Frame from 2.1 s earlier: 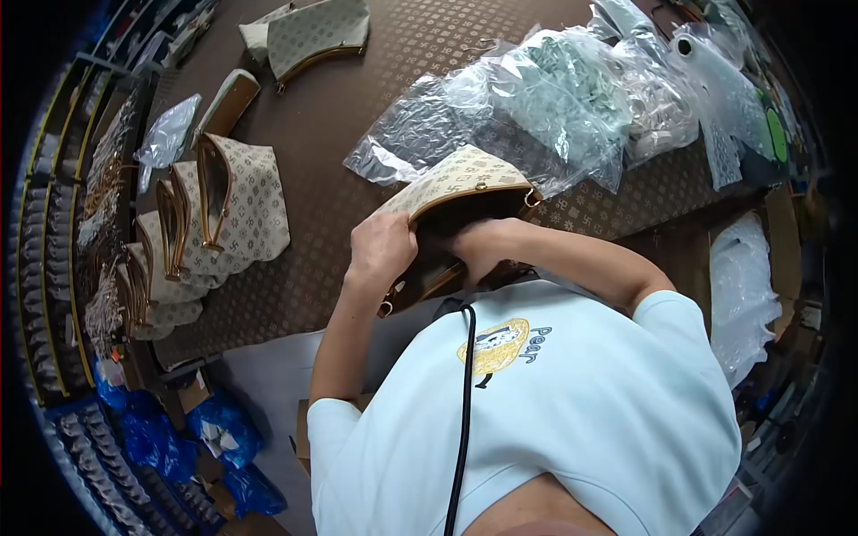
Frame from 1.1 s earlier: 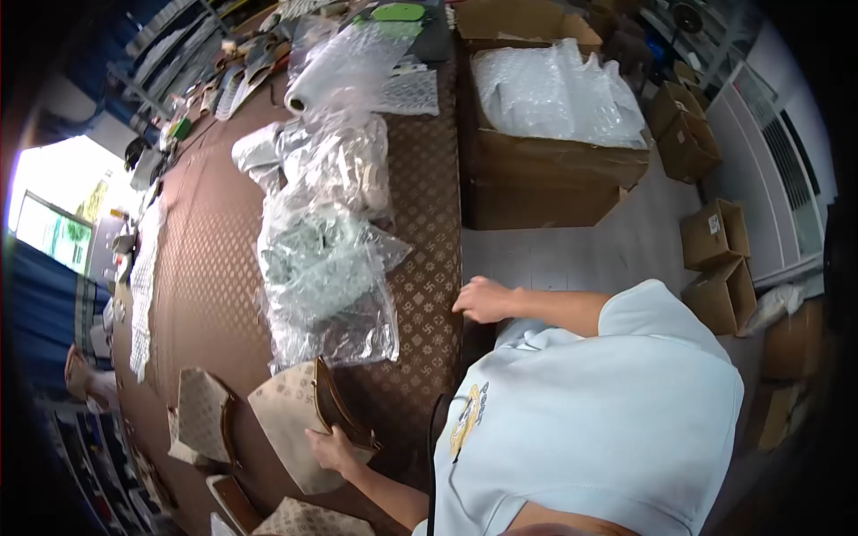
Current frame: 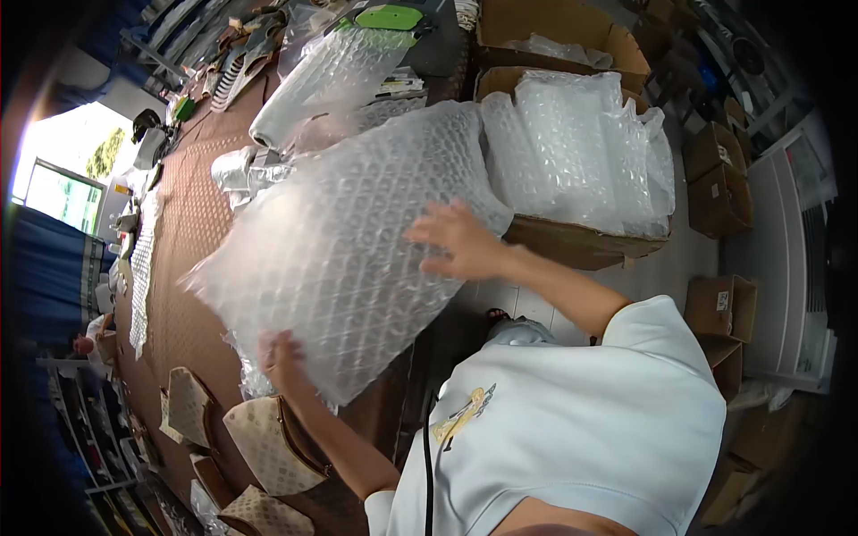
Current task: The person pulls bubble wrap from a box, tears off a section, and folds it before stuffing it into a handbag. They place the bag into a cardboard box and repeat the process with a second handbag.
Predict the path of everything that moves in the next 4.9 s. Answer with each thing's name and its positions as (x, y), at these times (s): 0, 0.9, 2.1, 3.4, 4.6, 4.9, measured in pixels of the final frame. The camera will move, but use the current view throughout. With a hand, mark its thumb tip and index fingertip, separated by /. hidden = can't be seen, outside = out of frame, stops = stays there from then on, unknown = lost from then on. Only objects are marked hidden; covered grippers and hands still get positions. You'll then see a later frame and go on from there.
sheet of bubble wrap: (349, 248) (343, 365) (286, 313) (288, 266) (275, 208) (319, 185)
long folded strip of bubble wrap: (579, 154) (549, 130) (506, 97) (489, 82) (495, 116) (495, 116)
left hand: (281, 333)/(279, 330) outside outside (375, 152)/(369, 157) (175, 260)/(144, 274) (402, 430)/(378, 447)
right hand: (425, 269)/(409, 235) (461, 173)/(458, 152) (361, 147)/(340, 130) (392, 145)/(393, 145) (301, 83)/(311, 84) (276, 38)/(288, 41)

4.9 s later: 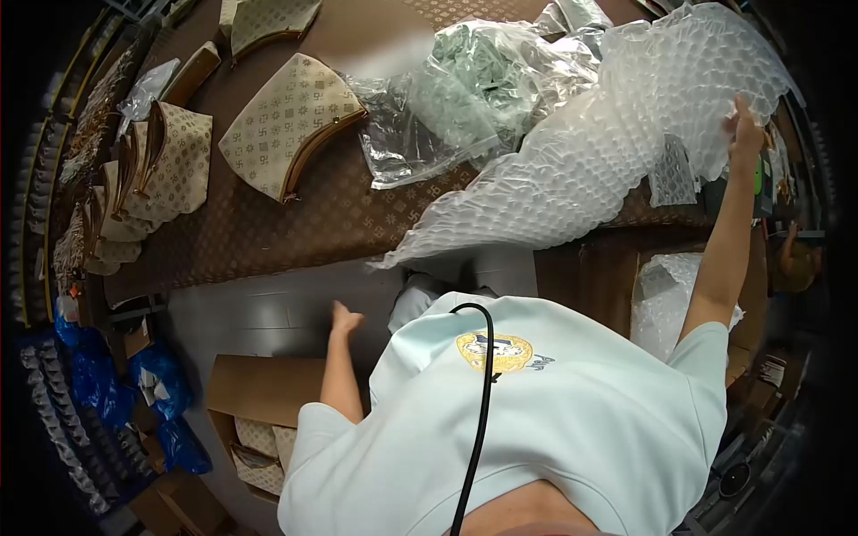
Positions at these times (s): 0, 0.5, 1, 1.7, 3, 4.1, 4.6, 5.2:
sheet of bubble wrap: (590, 154) (523, 117) (463, 116) (427, 94) (318, 86) (368, 117) (418, 204) (383, 110)
left hand: (364, 314)/(332, 294) (394, 239)/(399, 246) (312, 193)/(312, 203) (353, 177)/(350, 167) (375, 155)/(333, 136) (268, 132)/(256, 116) (307, 252)/(313, 233) (395, 136)/(368, 116)
right hand: (736, 94)/(735, 106) outside/(708, 3) (543, 47)/(550, 29) (356, 222)/(350, 170) (367, 144)/(397, 80) (504, 106)/(515, 66) (516, 186)/(508, 167) (408, 137)/(448, 78)

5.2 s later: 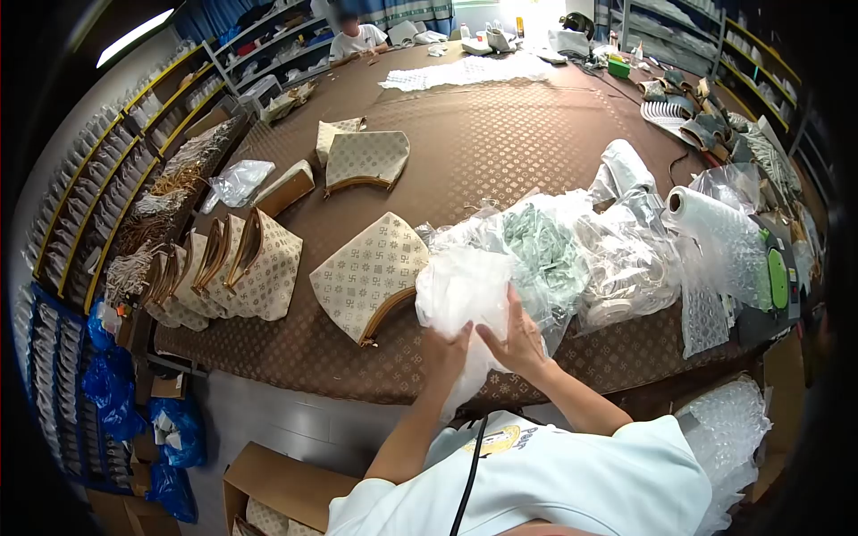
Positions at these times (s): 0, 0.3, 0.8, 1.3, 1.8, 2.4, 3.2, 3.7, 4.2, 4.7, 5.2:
cream patterned handbag with brown trim: (366, 275) (366, 275) (366, 275) (371, 270) (355, 326) (351, 315) (385, 337) (383, 317) (377, 255) (373, 281) (379, 285)
sheet of bubble wrap: (464, 301) (476, 293) (494, 316) (491, 350) (426, 328) (450, 328) (445, 345) (430, 325) (363, 294) (354, 273) (355, 249)
left hand: (470, 323)/(451, 302) (496, 329)/(473, 303) (520, 357)/(522, 337) (368, 301)/(371, 282) (339, 305)/(349, 290) (393, 296)/(401, 264) (394, 288)/(392, 287) (365, 276)/(366, 265) (338, 280)/(341, 266) (339, 269)/(354, 253) (344, 281)/(326, 256)
right hand: (481, 328)/(516, 281) (468, 359)/(491, 295) (517, 308)/(516, 296) (508, 313)/(522, 295) (411, 279)/(426, 272) (411, 293)/(418, 279) (415, 297)/(414, 289) (399, 265)/(407, 262) (363, 294)/(388, 261) (377, 260)/(344, 215) (368, 258)/(366, 216)

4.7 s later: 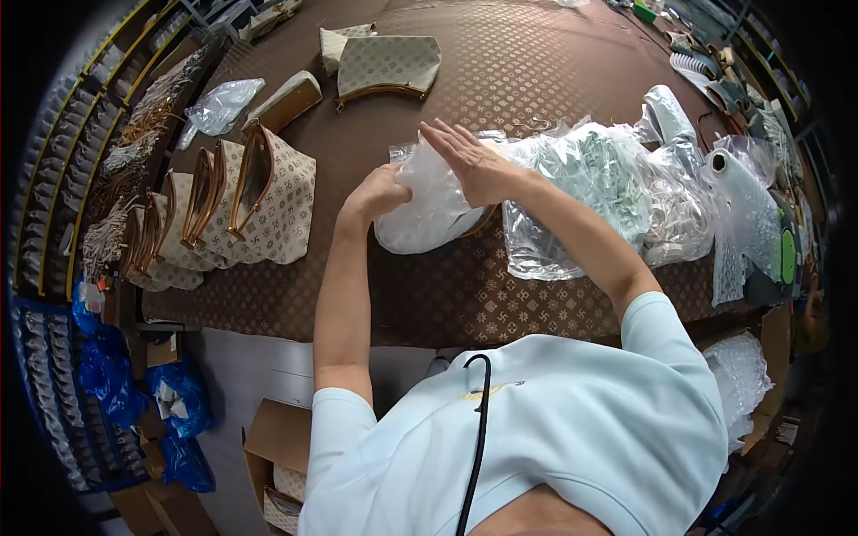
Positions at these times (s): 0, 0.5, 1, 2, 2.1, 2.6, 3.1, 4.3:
cream patterned handbag with brown trim: (449, 208) (443, 211) (510, 234) (437, 300) (396, 336) (273, 490) (294, 496) hidden
sheet of bubble wrap: (429, 198) (429, 167) (521, 228) (436, 304) (389, 346) hidden hidden hidden
cream patterned handbag with brown trim: (275, 194) (275, 194) (275, 194) (275, 194) (275, 194) (275, 194) (275, 194) (378, 240)
left hand: (405, 193)/(418, 171) (396, 207)/(369, 177) (449, 217)/(446, 196) (429, 334)/(413, 328) (397, 361)/(408, 338) (291, 504)/(296, 493) (298, 494)/(289, 512) (348, 215)/(352, 197)
right hand: (460, 182)/(426, 123) (451, 179)/(444, 125) (443, 225)/(432, 217) (483, 275)/(457, 261) (444, 329)/(410, 313) (313, 511)/(299, 507) (339, 409)/(335, 400) (379, 270)/(383, 271)

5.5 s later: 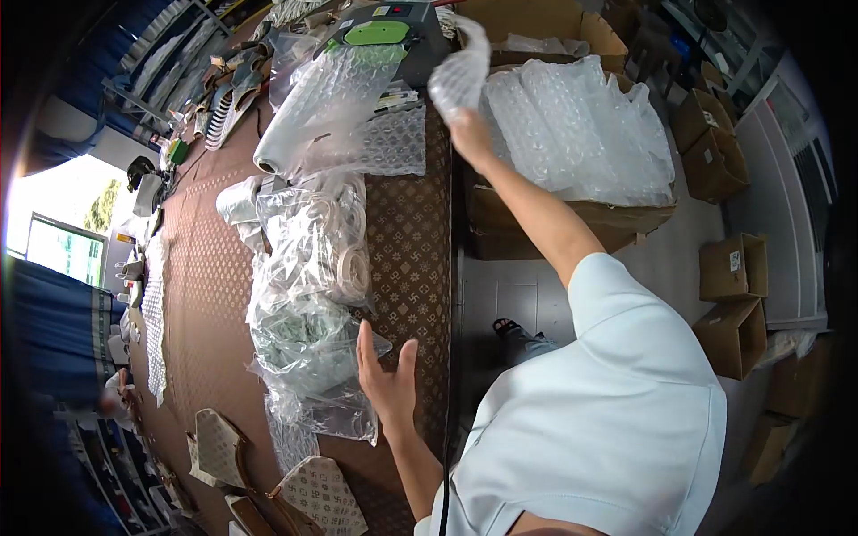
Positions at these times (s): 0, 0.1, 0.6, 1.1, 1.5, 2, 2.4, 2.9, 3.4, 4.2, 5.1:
sheet of bubble wrap: (466, 87) (420, 143) (360, 371) (385, 410) (391, 429) (363, 368) (333, 366) (347, 321) (335, 286) (282, 312) (269, 397)
long folded strip of bubble wrap: (579, 134) (579, 134) (579, 134) (579, 134) (579, 134) (566, 117) (544, 125) (550, 123) (537, 122) (487, 133) (487, 133)
left hand: (404, 345)/(361, 326) (407, 316)/(357, 302) (272, 527)/(276, 526) outside outside outside (430, 236)/(372, 211) (410, 233)/(409, 234) (284, 254)/(283, 243) (197, 327)/(187, 338) (388, 446)/(392, 437)
right hand: (445, 132)/(447, 122) (402, 219)/(389, 208) (542, 206)/(538, 172) (487, 236)/(474, 201) (479, 276)/(451, 242) (415, 200)/(403, 187) (430, 222)/(423, 218) (473, 228)/(475, 229) (437, 154)/(398, 122) (340, 250)/(347, 253) (226, 225)/(220, 202)

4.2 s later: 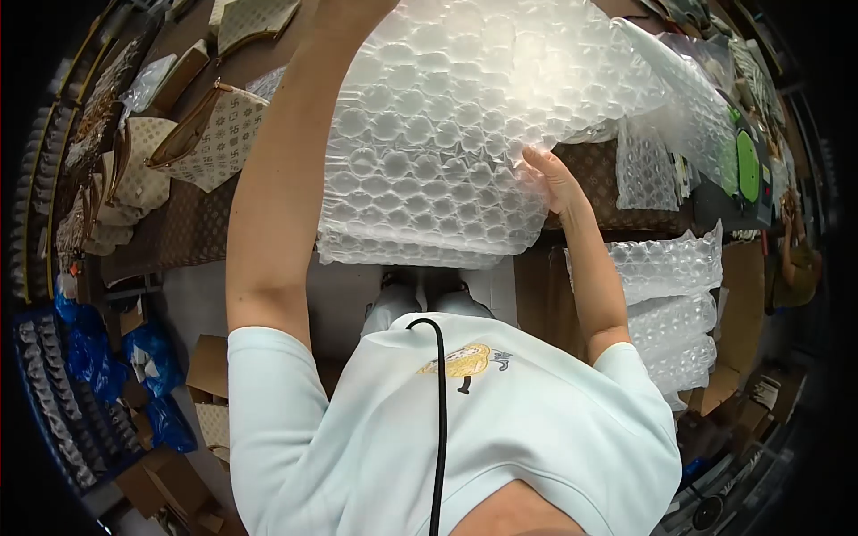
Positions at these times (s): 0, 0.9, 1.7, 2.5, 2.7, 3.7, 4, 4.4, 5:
sheet of bubble wrap: (456, 127) (365, 112) (394, 82) (416, 116) (412, 118) (319, 124) (248, 94) (261, 149) (298, 181)
left hand: outside (301, 235)/(312, 233) (458, 77)/(462, 64) (419, 123)/(401, 73) (352, 115)/(304, 98) (281, 225)/(266, 209) (267, 115)/(282, 104) (236, 161)/(198, 119) (215, 224)/(210, 215)
right hand: (525, 141)/(515, 140) outside (481, 119)/(496, 98) (518, 110)/(534, 112) (520, 119)/(536, 122) (409, 142)/(428, 118) (298, 156)/(297, 95) (335, 127)/(302, 104) (394, 106)/(400, 65)

